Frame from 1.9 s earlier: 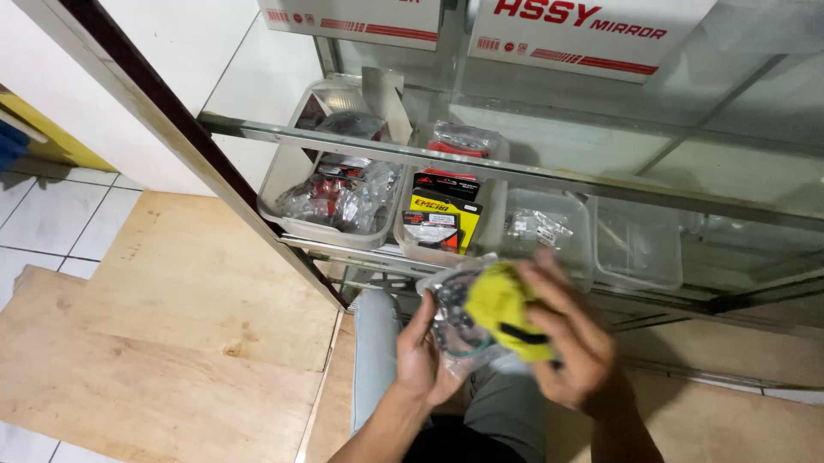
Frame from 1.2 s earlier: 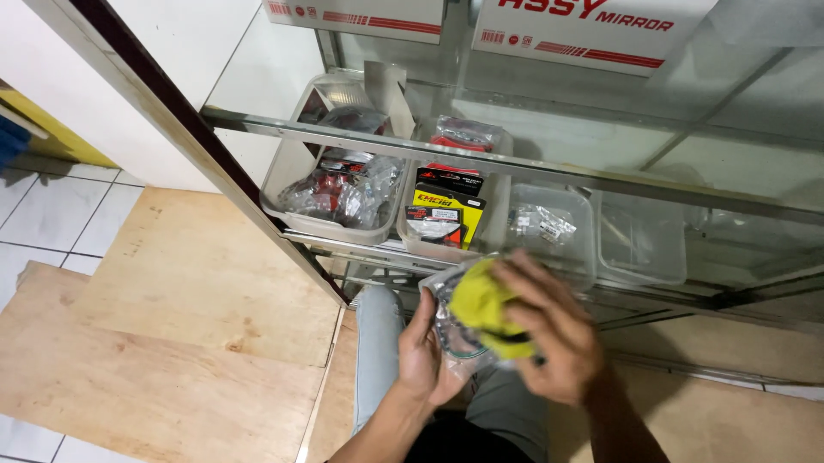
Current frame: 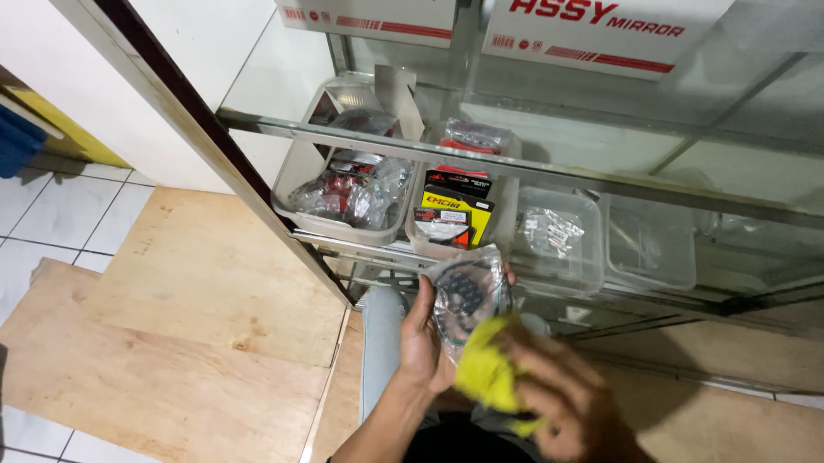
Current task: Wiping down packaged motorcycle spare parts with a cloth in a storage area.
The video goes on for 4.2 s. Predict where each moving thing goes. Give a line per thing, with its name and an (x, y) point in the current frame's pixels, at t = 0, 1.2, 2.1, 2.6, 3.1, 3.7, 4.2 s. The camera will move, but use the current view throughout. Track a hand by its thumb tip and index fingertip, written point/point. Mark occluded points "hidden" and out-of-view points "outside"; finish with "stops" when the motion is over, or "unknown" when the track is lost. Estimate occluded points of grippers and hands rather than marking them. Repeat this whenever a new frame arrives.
yellow cloth with black trim: (492, 370) (459, 368) (491, 368) (472, 386) (469, 365) (504, 318) (498, 334)
left hand: (422, 275)/(488, 264) (413, 283)/(459, 274) (414, 279)/(475, 263) (418, 279)/(456, 274) (425, 281)/(466, 284) (445, 283)/(496, 287) (445, 281)/(498, 282)
right hand: (521, 392)/(517, 382) (479, 399)/(465, 385) (521, 401)/(508, 377) (494, 420)/(485, 394) (475, 400)/(471, 380) (509, 354)/(504, 337) (502, 366)/(496, 347)

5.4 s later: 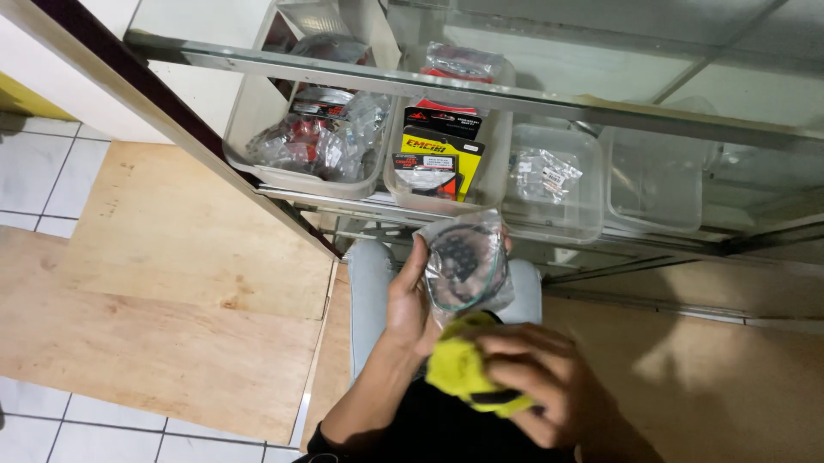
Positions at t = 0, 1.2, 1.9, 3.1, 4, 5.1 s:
yellow cloth with black trim: (471, 367) (469, 363) (525, 270) (485, 285) (456, 349) (533, 288)
left hand: (419, 237)/(474, 232) (401, 229)/(466, 208) (412, 237)/(466, 225) (431, 246)/(480, 237) (409, 239)/(450, 237) (418, 244)/(476, 234)
right hand: (501, 402)/(491, 373) (507, 398)/(490, 366) (534, 304)/(546, 274) (495, 307)/(500, 298) (474, 371)/(473, 357) (542, 317)/(557, 302)

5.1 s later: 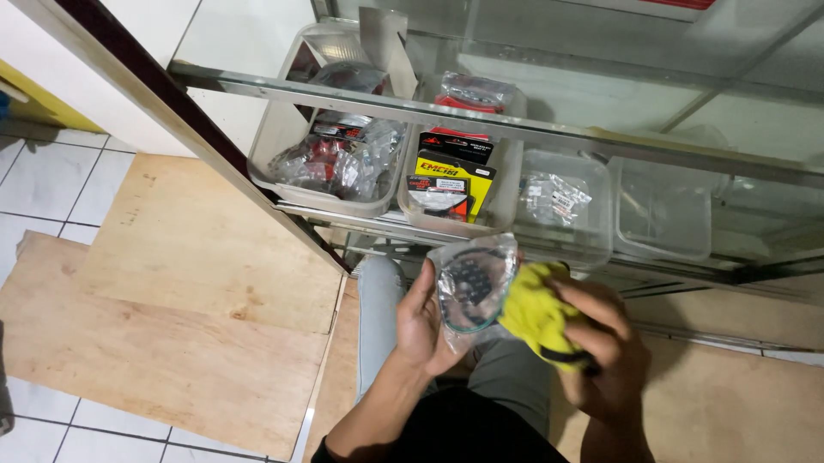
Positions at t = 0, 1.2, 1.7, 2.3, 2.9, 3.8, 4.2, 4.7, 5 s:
yellow cloth with black trim: (541, 313) (504, 379) (493, 316) (564, 325) (528, 357) (492, 311) (471, 404) (462, 336) (514, 353)
left hand: (428, 264)/(485, 256) (425, 262)/(489, 246) (438, 265)/(496, 259) (434, 274)/(482, 266) (430, 268)/(481, 257) (433, 276)/(480, 269) (416, 263)/(474, 258) (413, 268)/(470, 274) (421, 274)/(486, 273)
right hand: (549, 342)/(564, 328) (532, 418)/(524, 381) (497, 348)/(499, 325) (550, 350)/(572, 304) (540, 384)/(542, 363) (495, 324)/(495, 311) (478, 430)/(481, 409) (453, 355)/(458, 340) (532, 385)/(535, 357)

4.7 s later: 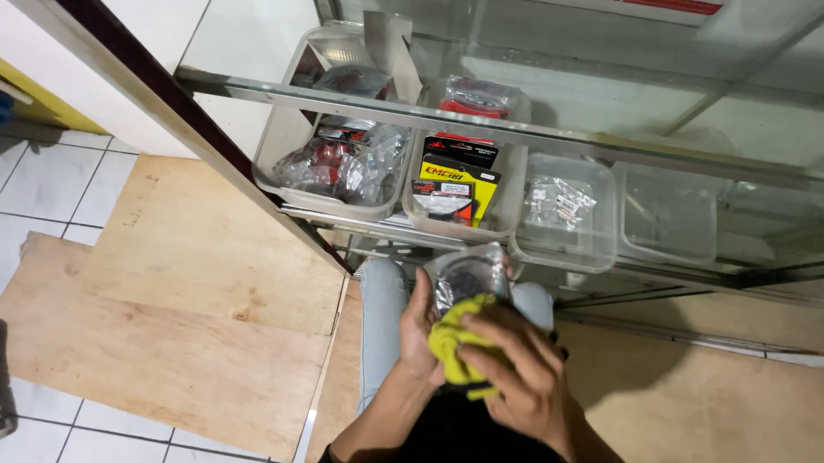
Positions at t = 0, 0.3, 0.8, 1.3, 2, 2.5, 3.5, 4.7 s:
yellow cloth with black trim: (465, 342) (516, 360) (488, 352) (499, 300) (481, 291) (496, 356) (506, 303) (489, 367)
clear plastic bag with black wired part: (469, 283) (478, 300) (460, 294) (458, 304) (471, 334) (467, 292) (470, 328) (462, 295)
left hand: (415, 273)/(473, 280) (424, 279)/(488, 279) (415, 280)/(469, 266) (436, 288)/(477, 260) (439, 285)/(479, 283) (410, 267)/(479, 248) (455, 295)/(496, 282) (424, 273)/(482, 264)
right hand: (456, 361)/(461, 346) (534, 392)/(537, 363) (508, 386)/(490, 331) (507, 317)/(506, 293) (492, 307)/(484, 287) (513, 380)/(506, 359) (511, 314)/(510, 304) (518, 403)/(494, 376)

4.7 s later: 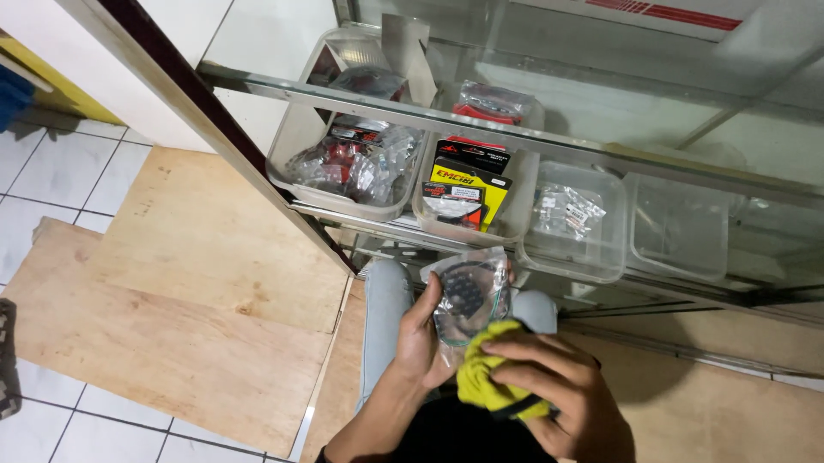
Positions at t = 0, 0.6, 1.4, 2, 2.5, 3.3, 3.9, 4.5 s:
yellow cloth with black trim: (494, 370) (479, 351) (466, 372) (484, 346) (518, 411) (547, 295) (527, 309) (499, 355)
clear plastic bag with black wired part: (470, 297) (466, 288) (465, 288) (448, 282) (499, 378) (464, 289) (465, 292) (469, 279)
left hand: (433, 274)/(491, 268) (426, 274)/(489, 255) (415, 275)/(463, 273) (423, 288)/(456, 268) (498, 413)/(522, 373) (443, 304)/(447, 246) (408, 302)/(461, 261) (405, 294)/(477, 272)
right hand: (522, 408)/(499, 379) (477, 370)/(477, 357) (475, 401)/(469, 374) (490, 371)/(491, 333) (535, 419)/(516, 358) (549, 303)/(568, 287) (520, 327)/(541, 289) (507, 379)/(495, 350)

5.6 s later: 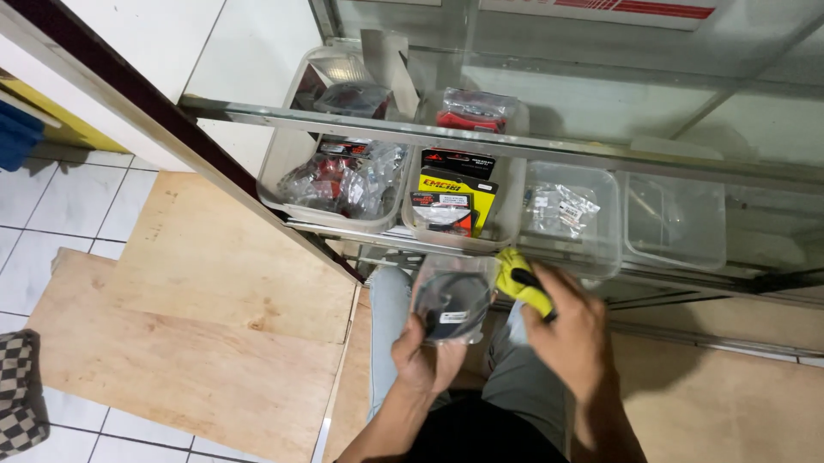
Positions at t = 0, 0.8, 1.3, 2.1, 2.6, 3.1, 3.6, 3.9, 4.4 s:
yellow cloth with black trim: (523, 283) (497, 360) (448, 370) (437, 384) (453, 343) (488, 312) (514, 376) (525, 393) (526, 393)
clear plastic bag with black wired part: (453, 298) (454, 290) (440, 284) (441, 292) (454, 284) (457, 325) (439, 305) (494, 337) (461, 224)
left hand: (422, 322)/(438, 256) (392, 313)/(454, 279) (373, 306)/(438, 279) (372, 307)/(438, 282) (392, 315)/(465, 292) (420, 334)/(481, 295) (417, 328)/(438, 277) (483, 357)/(486, 331) (449, 232)/(445, 219)
right hand: (533, 304)/(532, 256) (505, 378)/(497, 344) (465, 389)/(435, 367) (448, 415)/(424, 388) (467, 374)/(438, 354) (506, 338)/(484, 302) (537, 398)/(524, 321) (556, 410)/(530, 346) (551, 417)/(518, 357)

